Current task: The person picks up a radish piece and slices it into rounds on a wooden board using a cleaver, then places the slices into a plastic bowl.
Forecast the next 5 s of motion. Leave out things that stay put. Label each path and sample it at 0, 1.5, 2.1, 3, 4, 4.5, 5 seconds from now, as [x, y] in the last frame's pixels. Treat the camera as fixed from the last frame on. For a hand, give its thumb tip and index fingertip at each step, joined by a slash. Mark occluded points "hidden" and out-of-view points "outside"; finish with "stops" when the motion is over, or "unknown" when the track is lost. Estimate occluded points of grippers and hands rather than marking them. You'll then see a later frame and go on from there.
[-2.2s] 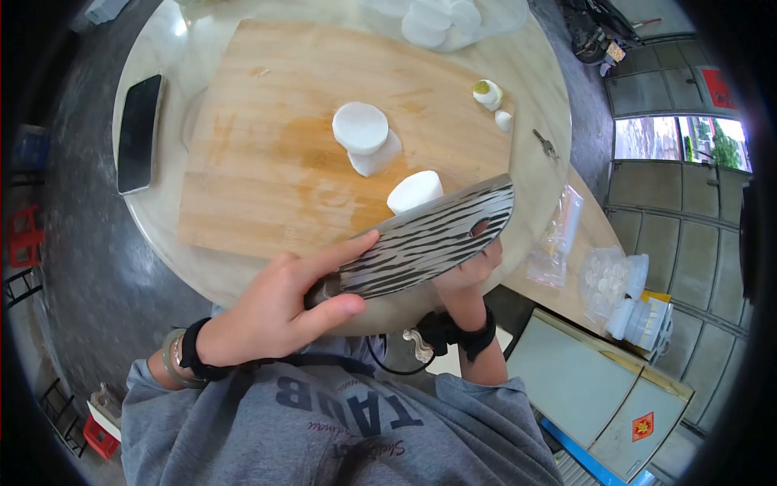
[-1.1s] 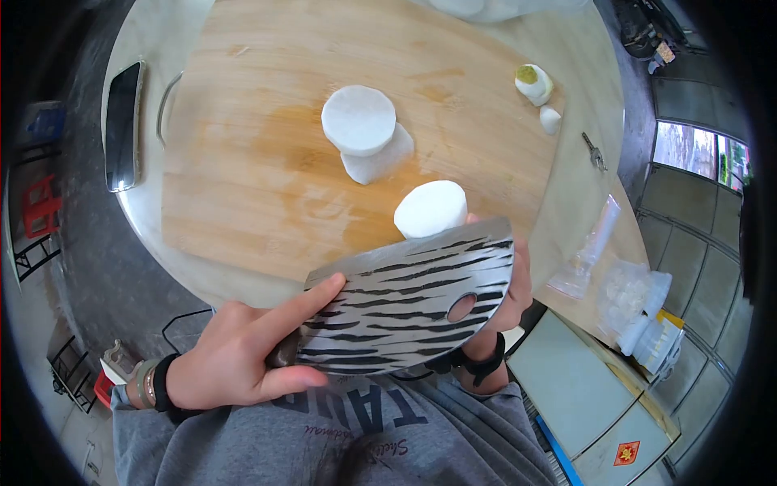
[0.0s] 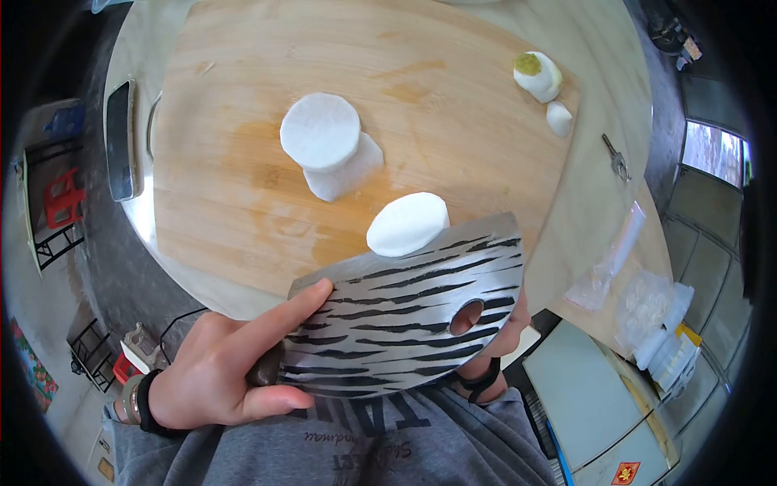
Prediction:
striped cleaver: [396, 313] [415, 255] [400, 259] [383, 338] [356, 358] [370, 345] [374, 341]
peeled radish chunk: [410, 224] hidden [427, 281] [420, 221] [421, 225] [420, 221] [408, 232]
left hand: [323, 412]/[310, 282] [358, 344]/[344, 246] [342, 349]/[348, 236] [321, 387]/[341, 304] [303, 392]/[313, 319] [300, 384]/[321, 317] [310, 381]/[322, 307]
right hand: [422, 310]/[439, 283] [397, 282]/[425, 270] [401, 281]/[427, 283] [423, 261]/[443, 246] [430, 273]/[444, 254] [414, 268]/[448, 240] [405, 279]/[427, 269]

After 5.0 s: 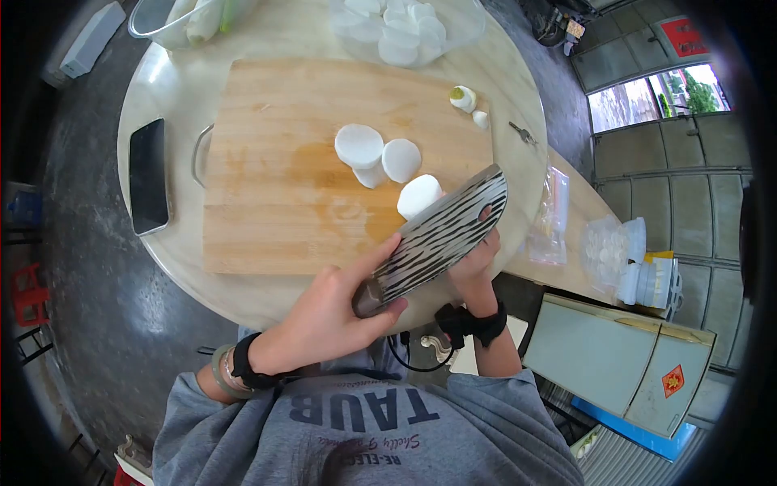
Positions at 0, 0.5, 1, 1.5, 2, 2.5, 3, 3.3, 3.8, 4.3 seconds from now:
striped cleaver: [437, 238] [436, 239] [440, 241] [429, 238] [399, 250] [396, 255] [407, 254] [410, 264] [419, 254] [430, 239]
left hand: [398, 307]/[394, 237] [397, 305]/[393, 235] [391, 310]/[390, 238] [401, 310]/[386, 226] [361, 318]/[357, 242] [354, 318]/[347, 254] [378, 322]/[354, 246] [384, 317]/[345, 262] [395, 304]/[356, 247] [411, 303]/[368, 232]
right hand: [425, 234]/[439, 214] [426, 234]/[437, 214] [425, 233]/[434, 218] [426, 241]/[436, 222] [422, 228]/[434, 214] [424, 229]/[434, 216] [429, 238]/[432, 215] [431, 237]/[434, 213] [436, 237]/[433, 211] [445, 245]/[446, 222]

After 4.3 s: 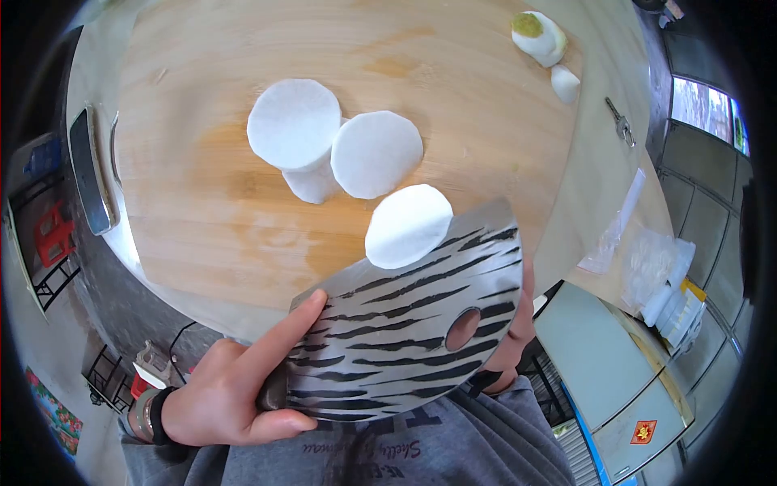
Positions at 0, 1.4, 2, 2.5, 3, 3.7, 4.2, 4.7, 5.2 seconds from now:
striped cleaver: [401, 322] [430, 262] [386, 281] [337, 306] [397, 345] [414, 367] [418, 375] stops
peeled radish chunk: [413, 224] hidden hidden [423, 259] [423, 222] [435, 209] [428, 223] [424, 227] [423, 230]
round radish slice: hidden [416, 215] [389, 148] stops
left hand: [325, 436]/[305, 291] [380, 376]/[356, 253] [323, 346]/[335, 253] [262, 366]/[293, 293] [317, 389]/[336, 297] [340, 424]/[346, 310] [336, 419]/[348, 314] [349, 426]/[346, 315] [353, 423]/[350, 311]
right hand: [432, 316]/[441, 294] [418, 276]/[438, 263] [430, 255]/[454, 252] [420, 256]/[435, 266] [431, 268]/[454, 266] [473, 262]/[479, 219] [525, 299]/[478, 216] [521, 313]/[462, 221] [528, 324]/[463, 226]

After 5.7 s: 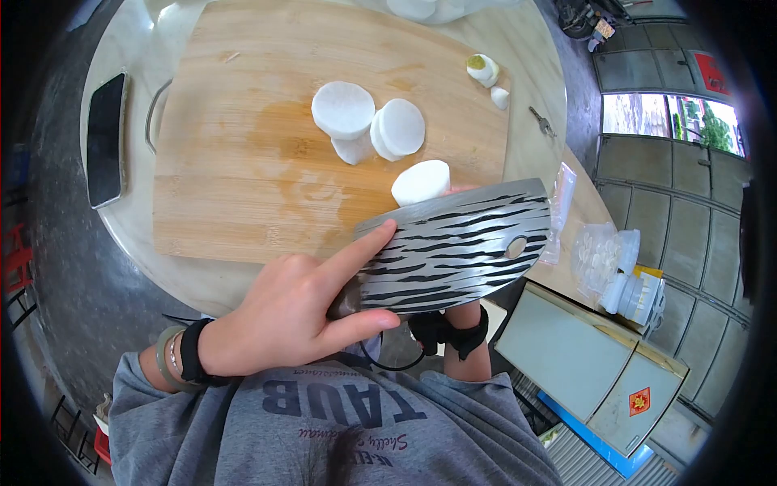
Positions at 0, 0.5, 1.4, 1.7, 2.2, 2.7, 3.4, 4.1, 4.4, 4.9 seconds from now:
striped cleaver: [446, 252] [404, 256] [429, 258] [434, 259] [438, 235] [443, 217] [441, 188] [423, 194] [444, 207] [461, 233]
peeled radish chunk: [422, 182] [422, 182] [422, 182] [423, 182] [417, 185] hidden hidden [441, 189] [435, 183] [427, 175]
round radish slice: hidden hidden hidden hidden hidden [424, 173] [423, 168] [407, 133] stops
left hand: [392, 327]/[381, 221] [348, 326]/[334, 235] [383, 351]/[353, 226] [396, 344]/[348, 232] [415, 322]/[360, 218] [428, 296]/[364, 202] [422, 242]/[392, 183] [396, 265]/[380, 204] [382, 293]/[397, 194] [404, 316]/[396, 208]
right hand: [464, 224]/[439, 196] [427, 223]/[444, 206] [425, 236]/[442, 197] [430, 235]/[444, 203] [436, 243]/[440, 207] [426, 233]/[441, 210] [423, 213]/[453, 191] [438, 198]/[460, 188] [435, 200]/[457, 191] [448, 220]/[440, 198]

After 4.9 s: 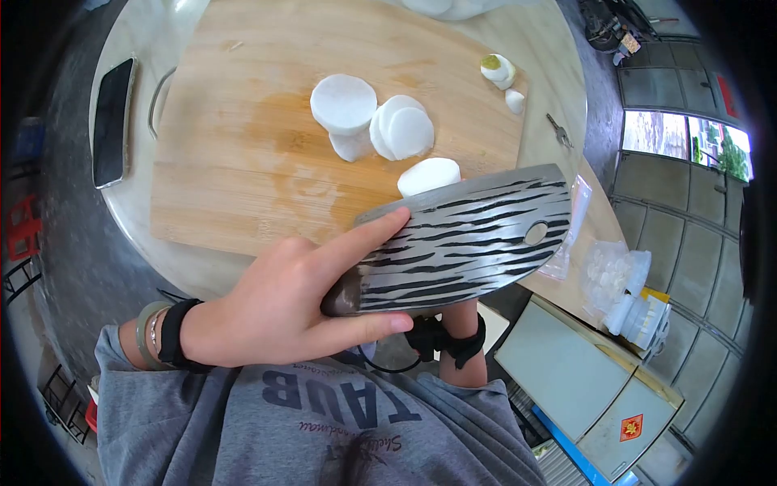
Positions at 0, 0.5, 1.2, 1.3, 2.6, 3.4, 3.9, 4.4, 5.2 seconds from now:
striped cleaver: [455, 243] [459, 244] [422, 244] [398, 250] [423, 251] [448, 200] [464, 198] [455, 194] [445, 222]
round radish slice: hidden hidden hidden hidden hidden [426, 174] [434, 169] [428, 111] [428, 111]
left hand: [384, 326]/[387, 211] [397, 327]/[393, 214] [363, 314]/[358, 223] [338, 321]/[336, 226] [371, 342]/[349, 215] [425, 246]/[383, 191] [447, 242]/[425, 199] [422, 232]/[413, 164] [372, 305]/[374, 208]
right hand: [449, 227]/[442, 202] [486, 224]/[449, 189] [470, 217]/[459, 195] [451, 218]/[458, 196] [433, 232]/[455, 212] [434, 217]/[457, 203] [438, 211]/[459, 201] [443, 203]/[464, 198] [436, 216]/[460, 194]

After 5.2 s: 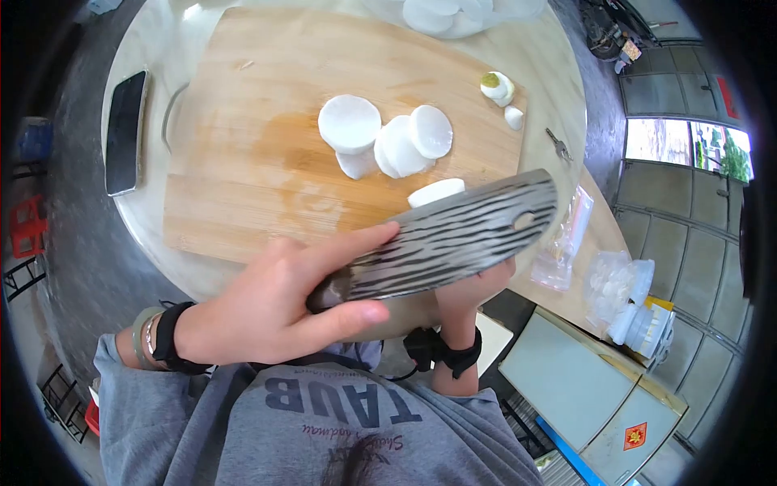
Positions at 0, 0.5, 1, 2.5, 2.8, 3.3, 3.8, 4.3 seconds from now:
striped cleaver: [443, 239] [461, 242] [461, 244] [434, 259] [427, 229] [476, 255] [461, 253] [440, 258]
left hand: [374, 315]/[377, 225] [391, 313]/[403, 224] [398, 309]/[405, 223] [380, 334]/[351, 237] [397, 299]/[347, 225] [410, 344]/[412, 227] [400, 342]/[384, 238] [383, 341]/[366, 240]
right hand: [437, 231]/[459, 210] [492, 246]/[481, 210] [500, 245]/[473, 207] [461, 245]/[458, 226] [435, 250]/[447, 235] [450, 245]/[444, 227] [457, 236]/[463, 214] [450, 236]/[468, 215]

